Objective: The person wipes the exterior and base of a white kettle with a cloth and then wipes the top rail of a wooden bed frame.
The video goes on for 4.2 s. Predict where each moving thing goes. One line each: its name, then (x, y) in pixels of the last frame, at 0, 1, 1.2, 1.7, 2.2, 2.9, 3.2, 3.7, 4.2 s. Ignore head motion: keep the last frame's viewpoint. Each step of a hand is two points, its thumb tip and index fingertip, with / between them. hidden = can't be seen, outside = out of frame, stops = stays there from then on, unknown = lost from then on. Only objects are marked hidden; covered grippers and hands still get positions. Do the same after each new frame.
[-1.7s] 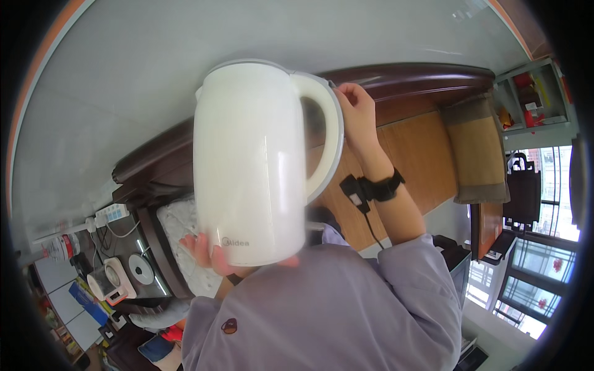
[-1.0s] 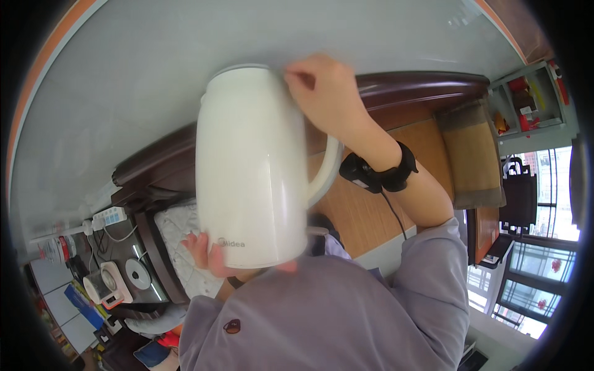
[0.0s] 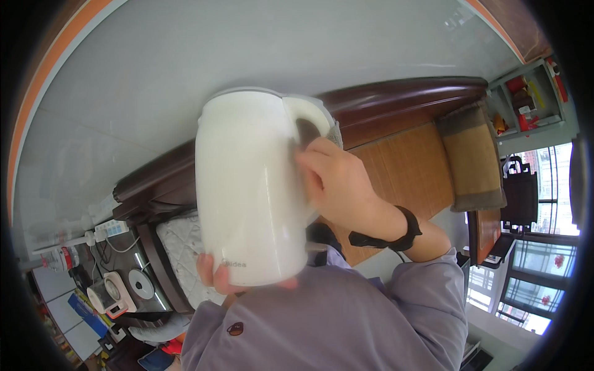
white electric kettle: (251, 187) (251, 184) (251, 188) (246, 199) (230, 204) (229, 194) (239, 200) (245, 199) (244, 196)
gray cleaning cloth: (309, 134) (313, 153) (321, 190) (329, 197) (299, 214) (272, 223) (315, 220) (319, 215) (315, 214)
left hand: (298, 273)/(257, 287) (312, 274)/(224, 254) (317, 273)/(222, 249) (320, 278)/(211, 260) (273, 265)/(202, 265) (260, 257)/(200, 268) (309, 258)/(200, 262) (305, 284)/(172, 251) (296, 287)/(176, 245)
right hand: (305, 164)/(302, 164) (278, 206)/(247, 199) (315, 250)/(287, 247) (324, 257)/(319, 263) (293, 269)/(275, 267) (279, 274)/(252, 271) (317, 267)/(298, 270) (331, 249)/(331, 232) (324, 261)/(310, 257)

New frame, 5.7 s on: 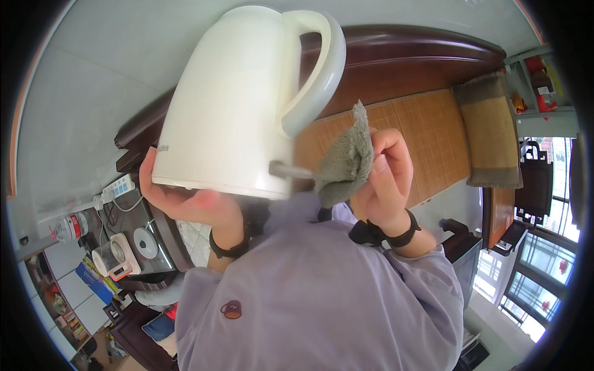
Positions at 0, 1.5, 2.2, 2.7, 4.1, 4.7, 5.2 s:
white electric kettle: (234, 107) (231, 113) (226, 116) (230, 117) (232, 113) (232, 109) (228, 108)
gray cleaning cloth: (346, 160) (300, 197) (299, 198) (288, 188) (346, 162) (252, 150) (267, 163)
left hand: (195, 199)/(151, 149) (209, 171)/(155, 146) (215, 175)/(157, 144) (221, 174)/(163, 143) (205, 171)/(162, 140) (252, 174)/(167, 133) (262, 192)/(174, 136)
right hand: (371, 157)/(366, 150) (306, 202)/(310, 193) (304, 202)/(309, 197) (289, 199)/(297, 194) (374, 148)/(381, 131) (287, 167)/(265, 158) (290, 172)/(264, 174)

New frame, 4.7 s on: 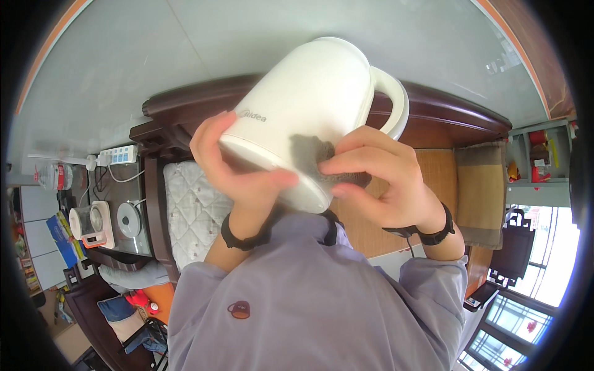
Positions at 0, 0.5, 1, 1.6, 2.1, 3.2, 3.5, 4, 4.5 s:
white electric kettle: (304, 119) (302, 116) (316, 109) (333, 116) (245, 125) (240, 118) (246, 117) stops
gray cleaning cloth: (317, 160) (325, 175) (307, 133) (382, 158) (310, 144) (253, 112) (256, 135) (286, 117) (272, 115)
left hand: (306, 180)/(226, 115) (311, 198)/(233, 121) (309, 157)/(253, 94) (320, 183)/(259, 102) (265, 227)/(174, 173) (313, 198)/(212, 166) (315, 197)/(219, 171) (322, 198)/(237, 165) (318, 200)/(228, 168)
right hand: (340, 183)/(332, 170) (338, 187)/(325, 182) (327, 143)/(311, 133) (401, 155)/(404, 149) (321, 137)/(318, 132) outside (283, 90)/(291, 70) (345, 90)/(341, 73) (306, 158)/(302, 142)

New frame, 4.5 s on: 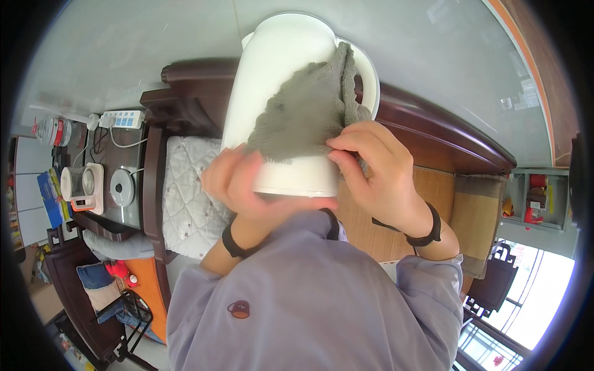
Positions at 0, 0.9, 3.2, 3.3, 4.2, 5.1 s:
white electric kettle: (286, 107) (282, 110) (280, 110) (277, 110) (270, 104) (265, 115)
gray cleaning cloth: (311, 109) (312, 139) (310, 130) (307, 129) (269, 108) (324, 138)
left hand: (337, 203)/(257, 156) (336, 204)/(239, 152) (317, 192)/(221, 141) (319, 193)/(206, 144) (283, 154)/(193, 144) (335, 194)/(196, 165)
right hand: (336, 160)/(337, 144) (344, 189)/(344, 180) (342, 149)/(342, 138) (340, 151)/(340, 140) (275, 186)/(250, 177) (357, 148)/(335, 129)

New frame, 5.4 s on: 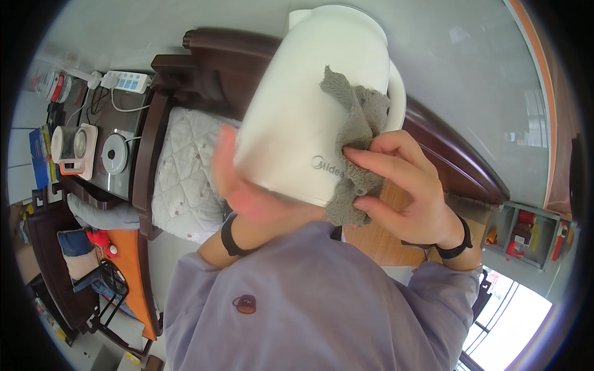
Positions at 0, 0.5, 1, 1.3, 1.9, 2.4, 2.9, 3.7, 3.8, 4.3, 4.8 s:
white electric kettle: (314, 107) (314, 108) (311, 109) (309, 107) (318, 113) (320, 108) (326, 104) (337, 104) (323, 103) (277, 100) (295, 60)
gray cleaning cloth: (355, 141) (354, 142) (340, 139) (314, 134) (318, 120) (342, 68) (307, 100) (370, 86) (377, 124) (351, 143) (377, 120)
left hand: (347, 178)/(224, 148) (328, 158)/(220, 143) (314, 153)/(216, 140) (320, 159)/(218, 141) (316, 181)/(207, 150) (347, 205)/(230, 202) (346, 213)/(224, 224) (347, 208)/(222, 131) unknown
right hand: (367, 199)/(350, 158) (367, 205)/(348, 165) (349, 205)/(332, 156) (327, 184)/(307, 138) (320, 184)/(316, 133) (356, 73)/(346, 36) (310, 141)/(289, 98) (380, 112)/(380, 88) (377, 140)/(383, 118) (330, 143)/(348, 125) (335, 121)/(364, 93)

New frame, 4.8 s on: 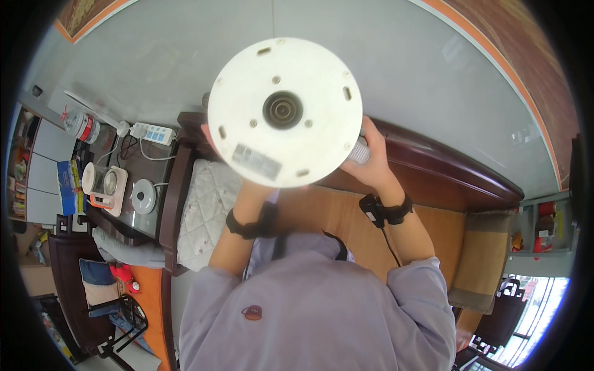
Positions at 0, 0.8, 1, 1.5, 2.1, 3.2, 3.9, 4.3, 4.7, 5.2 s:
white electric kettle: (284, 111) (310, 84) (324, 79) (347, 94) (323, 117) (322, 115) (356, 99) (353, 125) (357, 93) (361, 86)
gray cleaning cloth: (360, 148) (333, 53) (359, 44) (394, 102) (371, 149) (337, 180) (329, 159) (356, 61) hidden hidden
left hand: (298, 184)/(225, 116) (341, 162)/(233, 86) (353, 155)/(263, 75) (367, 168)/(291, 85) (285, 136)/(252, 93) (276, 139)/(250, 92) (346, 155)/(325, 115) (368, 175)/(332, 110) (329, 152)/(310, 128) (308, 114)/(298, 74)
right hand: (325, 156)/(345, 128) (359, 64)/(343, 26) (376, 57)/(368, 11) (400, 121)/(397, 90) (384, 167)/(384, 142) (361, 204)/(354, 179) (351, 154)/(351, 143) (360, 76)/(366, 64) (325, 121)/(335, 119) (293, 101)/(303, 88)

